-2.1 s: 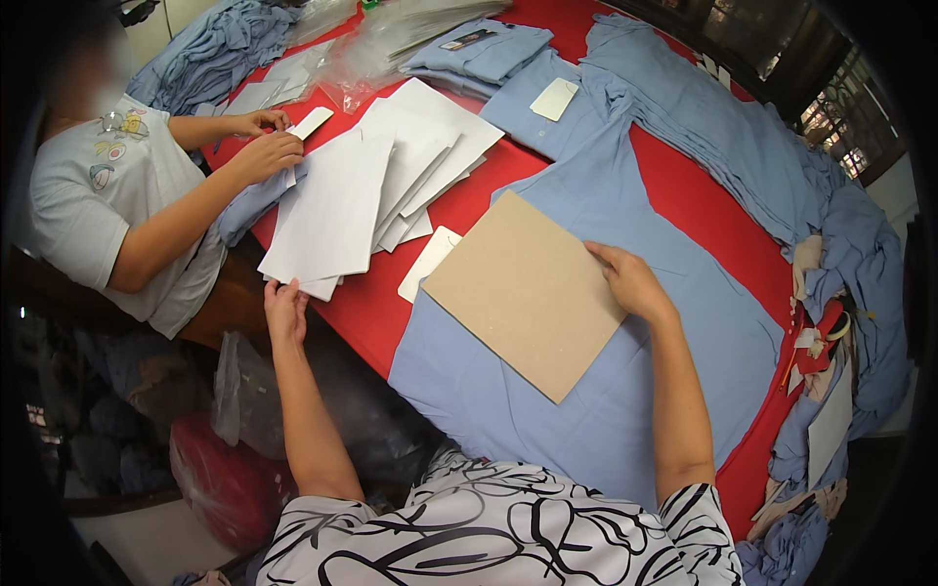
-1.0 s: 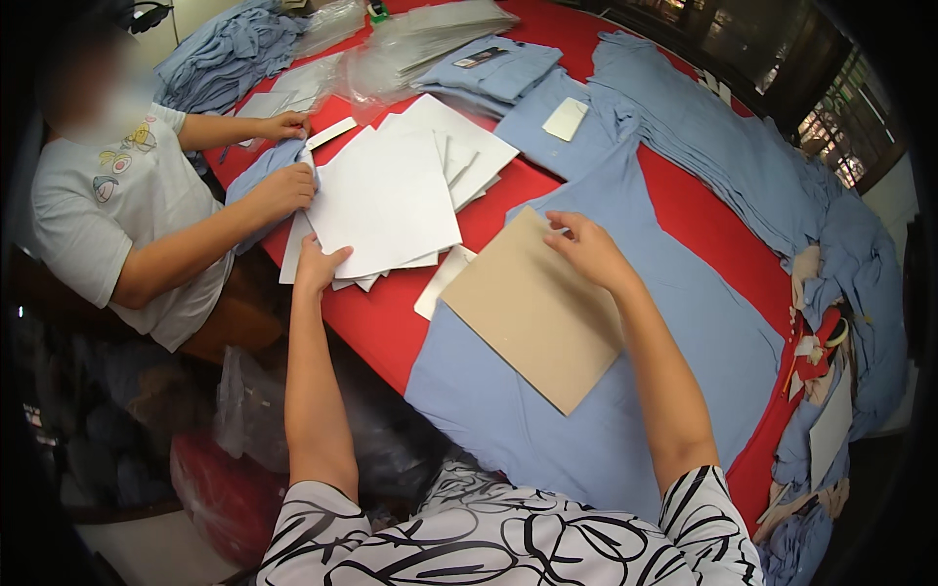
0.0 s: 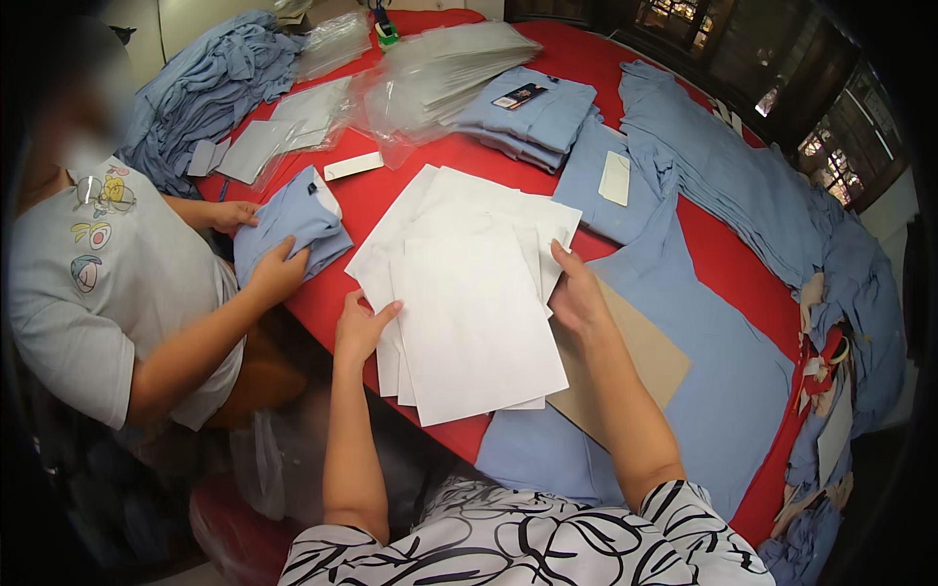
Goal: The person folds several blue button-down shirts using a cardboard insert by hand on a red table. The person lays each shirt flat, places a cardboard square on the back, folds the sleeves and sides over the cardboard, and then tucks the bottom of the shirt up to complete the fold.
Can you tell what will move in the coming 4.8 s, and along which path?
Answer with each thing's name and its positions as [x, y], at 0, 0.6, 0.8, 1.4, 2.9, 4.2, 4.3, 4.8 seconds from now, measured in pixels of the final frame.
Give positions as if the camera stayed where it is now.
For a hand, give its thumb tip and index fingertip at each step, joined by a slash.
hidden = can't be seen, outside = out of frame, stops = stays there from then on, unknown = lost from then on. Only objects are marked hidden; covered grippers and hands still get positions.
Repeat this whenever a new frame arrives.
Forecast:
stack of white paper sheets: [466, 290] [457, 280] [444, 289] [420, 177] [450, 283] [453, 267] [443, 263] [413, 262]
left hand: [400, 306]/[360, 288] [412, 257]/[368, 246] [402, 270]/[372, 246] [339, 227]/[323, 194] [369, 310]/[358, 275] [372, 315]/[349, 269] [375, 309]/[349, 263] [370, 314]/[342, 270]
right hand: [549, 247]/[543, 237] [507, 283]/[508, 271] [490, 285]/[484, 277] [512, 243]/[504, 192] [567, 359]/[578, 285] [602, 285]/[600, 281] [550, 314]/[551, 298] [474, 299]/[524, 190]

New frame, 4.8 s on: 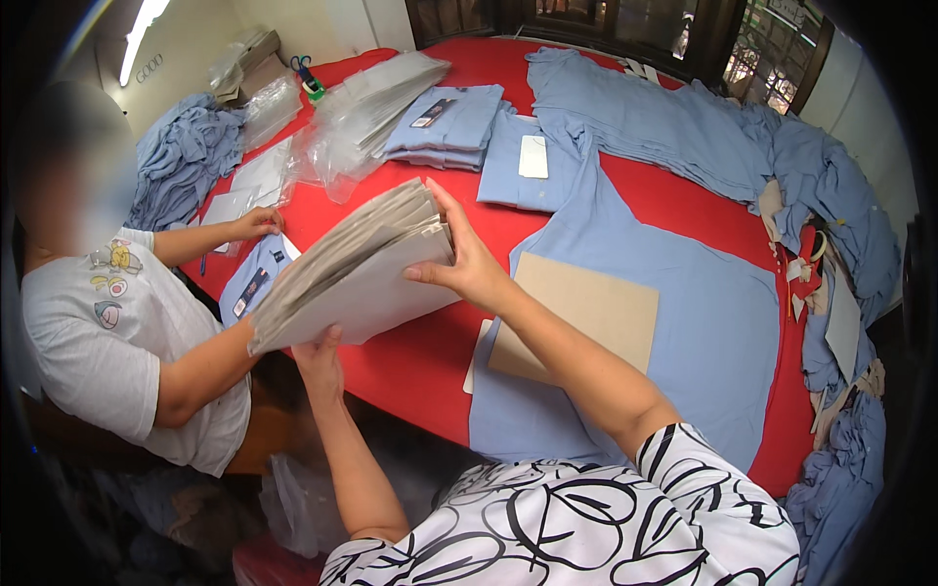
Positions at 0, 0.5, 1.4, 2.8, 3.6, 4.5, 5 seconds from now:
stack of white paper sheets: [359, 271] [363, 280] [708, 358] [736, 365] [722, 371] [726, 367] [730, 367]
left hand: [338, 327]/[309, 298] [348, 336]/[326, 309] [701, 369]/[702, 361] [740, 388]/[739, 366] [708, 381]/[701, 369] [717, 381]/[709, 367] [724, 380]/[718, 367]
right hand: [407, 282]/[431, 187] [401, 284]/[406, 199] [730, 355]/[742, 335] [759, 372]/[761, 342] [714, 391]/[732, 365] [723, 392]/[732, 372] [735, 389]/[736, 371]

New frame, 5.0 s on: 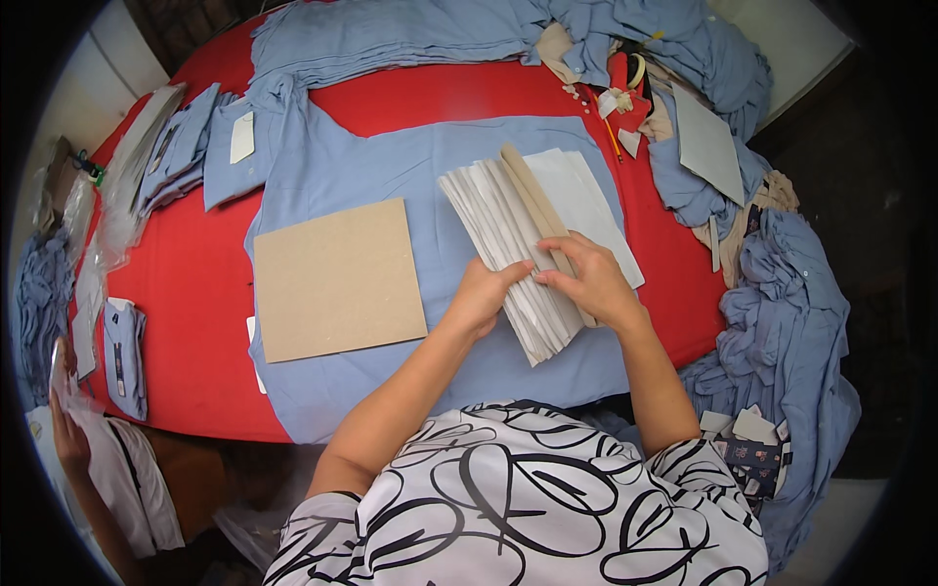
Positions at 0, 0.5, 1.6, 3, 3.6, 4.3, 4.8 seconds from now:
stack of white paper sheets: [533, 245] [535, 244] [548, 237] stops
left hand: [529, 264]/[524, 249] [526, 263]/[525, 248] [543, 256]/[547, 237] [537, 264]/[542, 241] [539, 265]/[542, 241] [543, 266]/[543, 234] [549, 265]/[549, 233]
right hand: [551, 269]/[546, 246] [554, 274]/[551, 251] [567, 262]/[564, 240] [561, 277]/[561, 244] [564, 274]/[558, 254] [568, 271]/[560, 254] [566, 281]/[565, 253]

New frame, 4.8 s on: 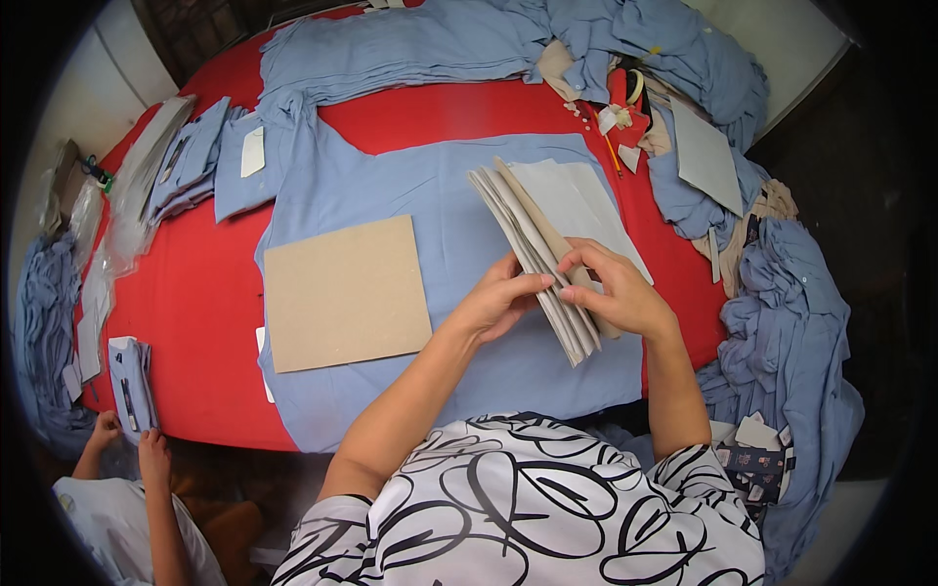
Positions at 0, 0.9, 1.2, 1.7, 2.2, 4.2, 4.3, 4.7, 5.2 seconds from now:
stack of white paper sheets: [551, 246] [552, 246] [552, 245] [555, 244] [564, 243] [561, 212] [559, 207] [565, 235] [665, 116]
left hand: [550, 278]/[550, 248] [545, 283]/[551, 249] [548, 281]/[551, 248] [554, 279]/[555, 247] [558, 280]/[557, 245] [524, 265]/[510, 243] [519, 266]/[506, 242] [513, 298]/[501, 271] [631, 208]/[614, 183]
right hand: [568, 294]/[566, 267] [578, 286]/[571, 263] [585, 280]/[573, 266] [581, 283]/[573, 277] [576, 282]/[567, 266] [617, 237]/[630, 202] [621, 240]/[627, 206] [585, 294]/[596, 252] [680, 247]/[655, 209]

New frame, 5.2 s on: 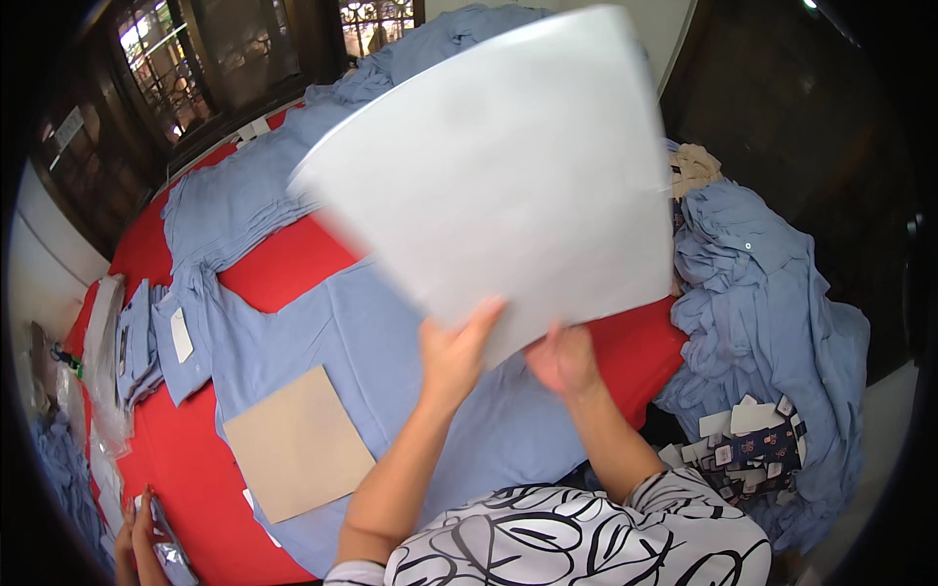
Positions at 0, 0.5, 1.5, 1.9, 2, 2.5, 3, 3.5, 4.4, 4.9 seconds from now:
stack of white paper sheets: [498, 183] [601, 163] [602, 155] stops
yellow pencil: [494, 213] [494, 213] [544, 220] [567, 223] [571, 223] [562, 208] [561, 192] [560, 187] [557, 188] [564, 191]
left hand: [494, 306]/[476, 277] [497, 340]/[486, 310] [493, 340]/[487, 313] [490, 325]/[486, 302] [493, 318]/[491, 296] [495, 316]/[495, 298] [495, 316]/[495, 298] [495, 315]/[494, 298] [496, 316]/[495, 299] [482, 328]/[479, 306]
right hand: [572, 313]/[539, 273] [626, 180]/[622, 182] [491, 211]/[492, 201] [566, 233]/[557, 217] [571, 219]/[562, 207] [535, 189]/[531, 194] [533, 185]/[533, 192] stops

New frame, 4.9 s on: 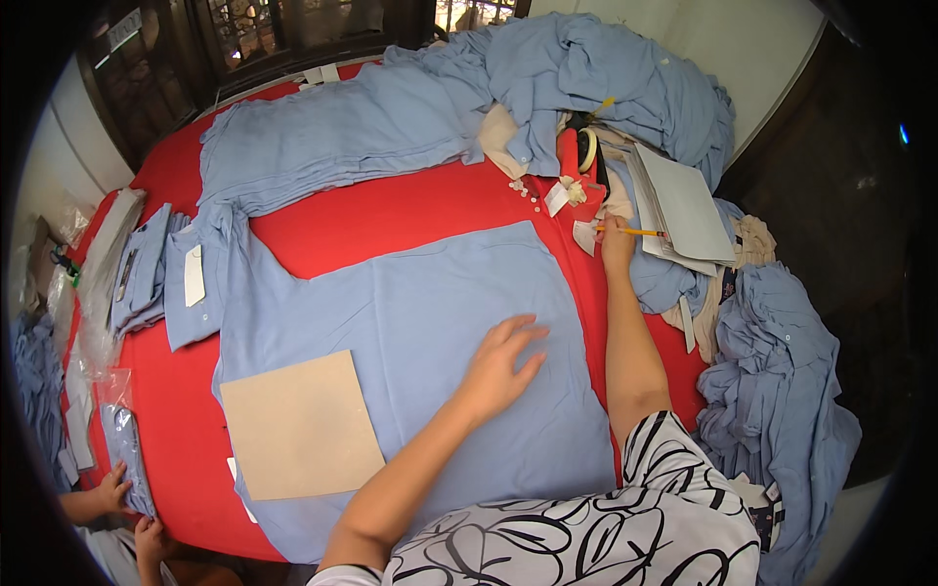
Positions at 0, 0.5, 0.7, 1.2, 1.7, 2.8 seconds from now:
yellow pencil: [632, 231] [623, 232] [603, 221] [577, 248] [555, 251] [548, 230]
left hand: [535, 357]/[537, 333] [258, 518]/[243, 505] [268, 529]/[247, 520] [270, 526]/[249, 519] [276, 522]/[254, 516] [277, 521]/[256, 518]
right hand: [606, 213]/[599, 223] [602, 208]/[597, 217] [583, 202]/[578, 207] [568, 260]/[568, 234] [564, 255]/[552, 238] [547, 236]/[547, 206]

